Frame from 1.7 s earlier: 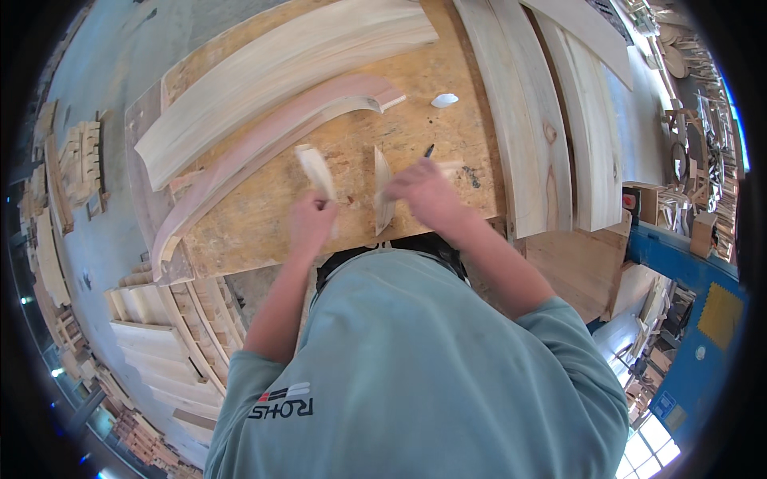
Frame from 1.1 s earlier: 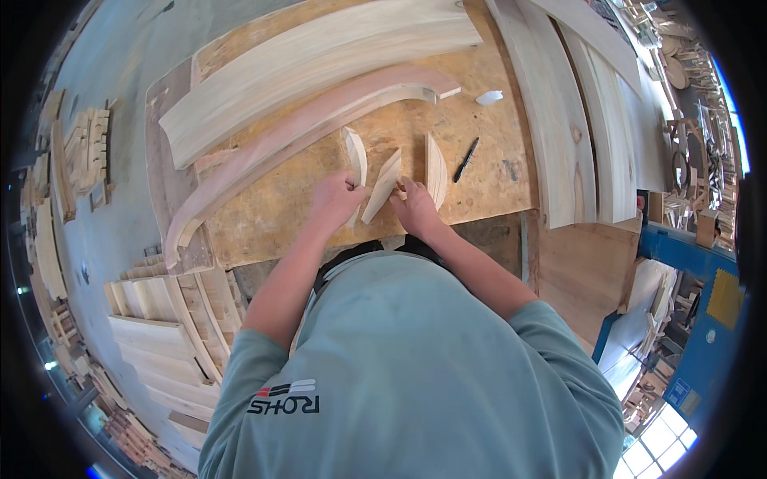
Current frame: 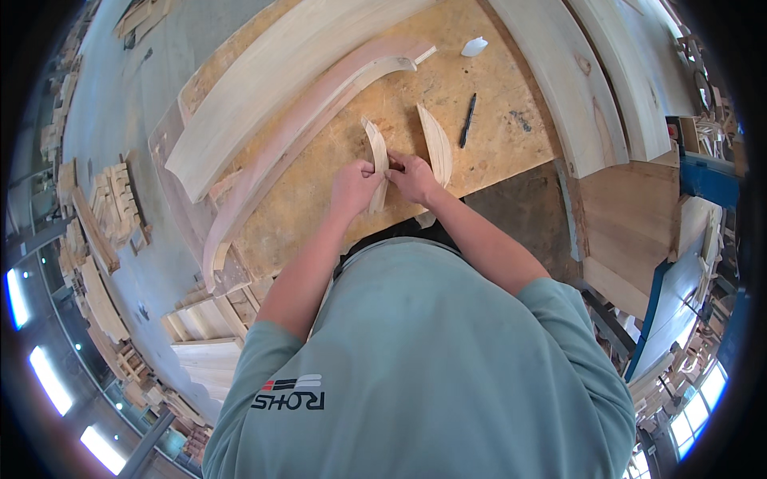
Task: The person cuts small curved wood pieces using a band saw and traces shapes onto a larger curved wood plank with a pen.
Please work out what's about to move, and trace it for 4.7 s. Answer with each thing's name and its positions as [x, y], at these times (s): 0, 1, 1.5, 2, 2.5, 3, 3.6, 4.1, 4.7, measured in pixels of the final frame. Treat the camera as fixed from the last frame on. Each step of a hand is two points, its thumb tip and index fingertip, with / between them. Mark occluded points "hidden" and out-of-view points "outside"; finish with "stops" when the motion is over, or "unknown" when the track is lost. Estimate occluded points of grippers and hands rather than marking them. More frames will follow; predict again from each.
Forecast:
thick curved wood piece: [436, 146] [436, 146] [437, 144] hidden hidden [664, 224] [662, 331] [673, 319] [682, 313]
thin curved wood piece: [378, 156] [322, 161] [330, 158] [326, 163] [333, 164] [333, 164] hidden hidden hidden
left hand: [382, 174]/[373, 174] [334, 184]/[329, 183] [342, 186]/[337, 186] [360, 176]/[354, 172] [435, 204]/[428, 205] [586, 220]/[585, 210] [623, 323]/[645, 317] [649, 300]/[661, 297] [660, 300]/[670, 293]
right hand: [387, 175]/[388, 152] [469, 146]/[465, 140] [432, 166]/[449, 158] [697, 74]/[690, 85] unknown

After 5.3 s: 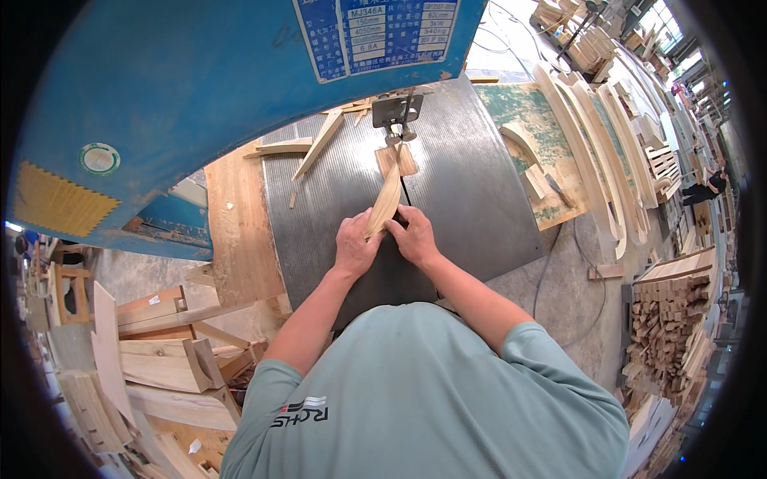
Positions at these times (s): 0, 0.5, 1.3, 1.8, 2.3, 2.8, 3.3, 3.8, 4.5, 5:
thick curved wood piece: [385, 201] [388, 192] [392, 188] [392, 184] [393, 180] [393, 175] [392, 170] [390, 170] [390, 166] [390, 163]
left hand: [382, 232]/[371, 208] [388, 223]/[378, 201] [396, 220]/[382, 199] [396, 212]/[382, 193] [399, 204]/[386, 188] [405, 199]/[386, 185] [398, 196]/[387, 184] [382, 185]/[385, 191] [375, 144]/[372, 157] [381, 140]/[370, 153]
right hand: [386, 224]/[395, 209] [391, 214]/[395, 200] [401, 207]/[397, 191] [400, 200]/[396, 188] [401, 201]/[399, 195] [405, 194]/[403, 189] [401, 192]/[402, 188] [392, 210]/[401, 207] [398, 202]/[405, 198] [396, 196]/[405, 193]

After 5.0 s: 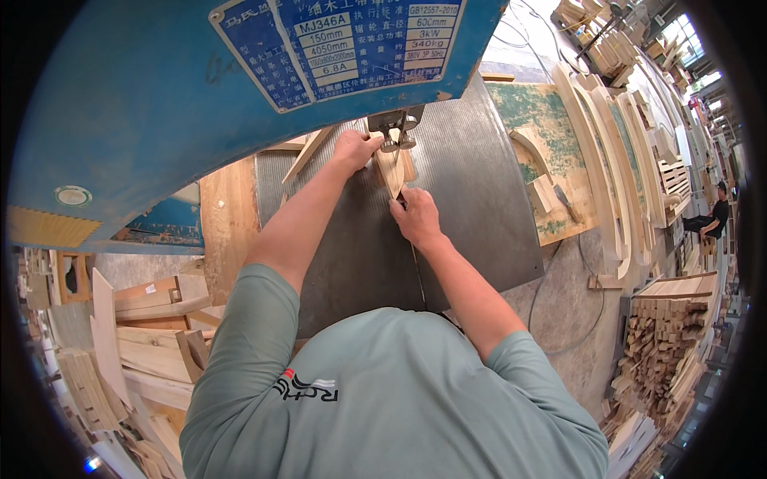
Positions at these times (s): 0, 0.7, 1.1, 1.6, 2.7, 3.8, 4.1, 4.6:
thick curved wood piece: [389, 165] [389, 170] [390, 168] [389, 165] hidden [337, 197] [358, 245] [402, 228]
left hand: [382, 139]/[370, 152] [383, 153]/[376, 167] [381, 149]/[374, 164] [377, 138]/[373, 151] [365, 126]/[358, 126] [346, 190]/[334, 184] [371, 270]/[357, 254] [402, 266]/[397, 251]
right hand: [393, 202]/[403, 199] [398, 156]/[404, 160] [397, 151]/[398, 154] [389, 138]/[388, 140] [394, 100]/[392, 95] [434, 236]/[431, 232] [399, 267]/[398, 255] [406, 232]/[406, 228]

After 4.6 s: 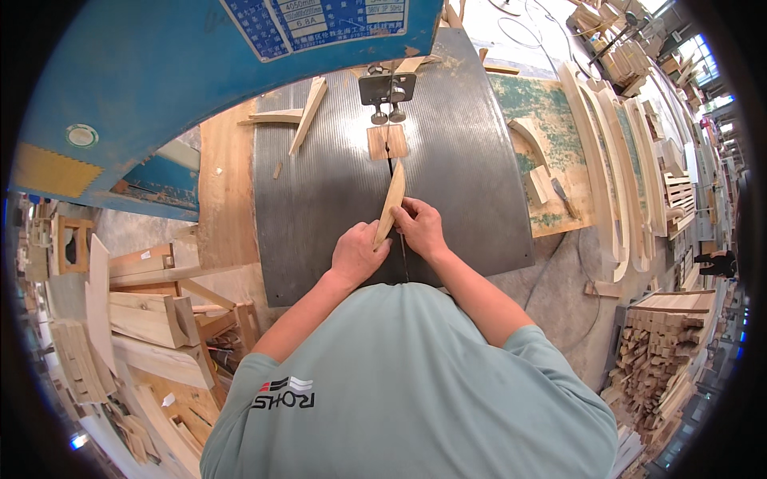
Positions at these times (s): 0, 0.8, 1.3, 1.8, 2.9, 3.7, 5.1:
thick curved wood piece: [391, 204] [386, 178] [386, 173] [387, 165] [387, 161] [388, 151] [385, 152]
left hand: [388, 242]/[384, 227] [384, 211]/[376, 211] [386, 209]/[378, 210] [387, 200]/[380, 201] [382, 199]/[381, 200] [392, 181]/[387, 185] [375, 127]/[374, 133]
right hand: [394, 208]/[395, 205] [383, 198]/[390, 197] [385, 195]/[390, 195] [387, 186]/[389, 186] [383, 193]/[385, 192] [390, 175]/[391, 175] [385, 132]/[390, 137]

